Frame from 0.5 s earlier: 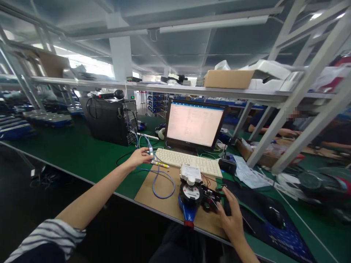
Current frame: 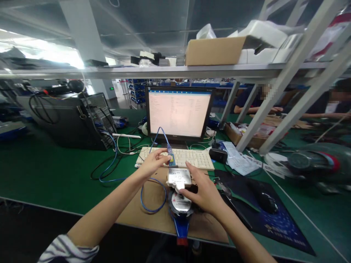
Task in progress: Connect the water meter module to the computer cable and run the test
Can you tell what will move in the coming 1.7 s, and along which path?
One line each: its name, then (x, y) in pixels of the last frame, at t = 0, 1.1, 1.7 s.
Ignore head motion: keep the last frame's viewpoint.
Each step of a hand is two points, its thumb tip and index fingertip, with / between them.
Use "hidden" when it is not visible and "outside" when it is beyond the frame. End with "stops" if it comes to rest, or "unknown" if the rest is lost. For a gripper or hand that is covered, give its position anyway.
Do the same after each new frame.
blue USB cable with probe end: (169, 151) (175, 160) (175, 164)
left hand: (172, 157)/(170, 152) (175, 169)/(174, 159) (174, 173)/(174, 163)
right hand: (182, 189)/(185, 164) (183, 189)/(187, 160) (235, 177)/(242, 162)

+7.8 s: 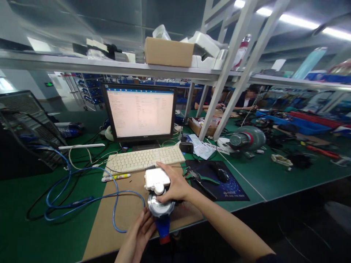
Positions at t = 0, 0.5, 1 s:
blue water meter body: (161, 208) (139, 205) (112, 204)
white meter module: (157, 179) (161, 179) (145, 189)
left hand: (143, 211)/(147, 208) (131, 204)/(133, 200) (122, 219)/(101, 187)
right hand: (158, 199)/(156, 163) (163, 200)/(165, 167) (204, 181)/(204, 182)

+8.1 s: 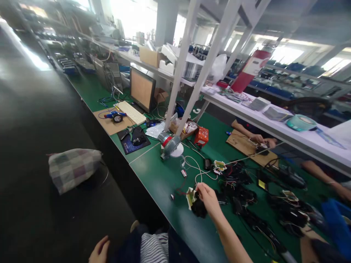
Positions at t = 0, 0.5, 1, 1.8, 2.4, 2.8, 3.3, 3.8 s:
blue water meter body: (116, 117) (116, 117) (116, 117) (117, 115) (117, 114) (110, 113) (108, 116) (109, 116)
white meter module with wired black housing: (196, 202) (153, 160) (114, 127) (111, 97) (123, 117) (115, 119) stops
right hand: (199, 182)/(198, 191) (164, 139)/(166, 144) (125, 107)/(125, 107) (117, 102)/(117, 107) (129, 111)/(132, 115) (118, 111)/(122, 115) stops

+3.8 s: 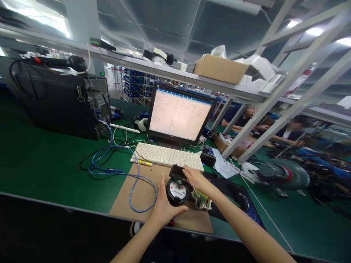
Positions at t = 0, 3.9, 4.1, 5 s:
white meter module with wired black housing: (192, 190) (196, 189) (196, 189) (209, 182)
green-handled pliers: hidden hidden (218, 169) (224, 200)
left hand: (183, 203)/(163, 174) (181, 184)/(175, 165) (182, 183)/(173, 165) (187, 177)/(188, 168)

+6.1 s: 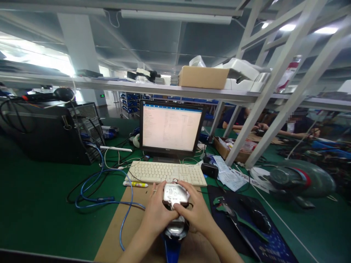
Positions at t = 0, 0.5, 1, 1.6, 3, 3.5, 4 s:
blue USB cable with probe end: (106, 199) (106, 199) (106, 199) (104, 201) (129, 205) (140, 211) (132, 202)
left hand: (175, 208)/(165, 182) (177, 207)/(167, 183) (180, 222)/(168, 183) (96, 203)/(103, 198) (129, 221)/(135, 220) (138, 221)/(147, 205) (135, 205)/(128, 192)
right hand: (177, 204)/(177, 184) (178, 203)/(175, 196) stops

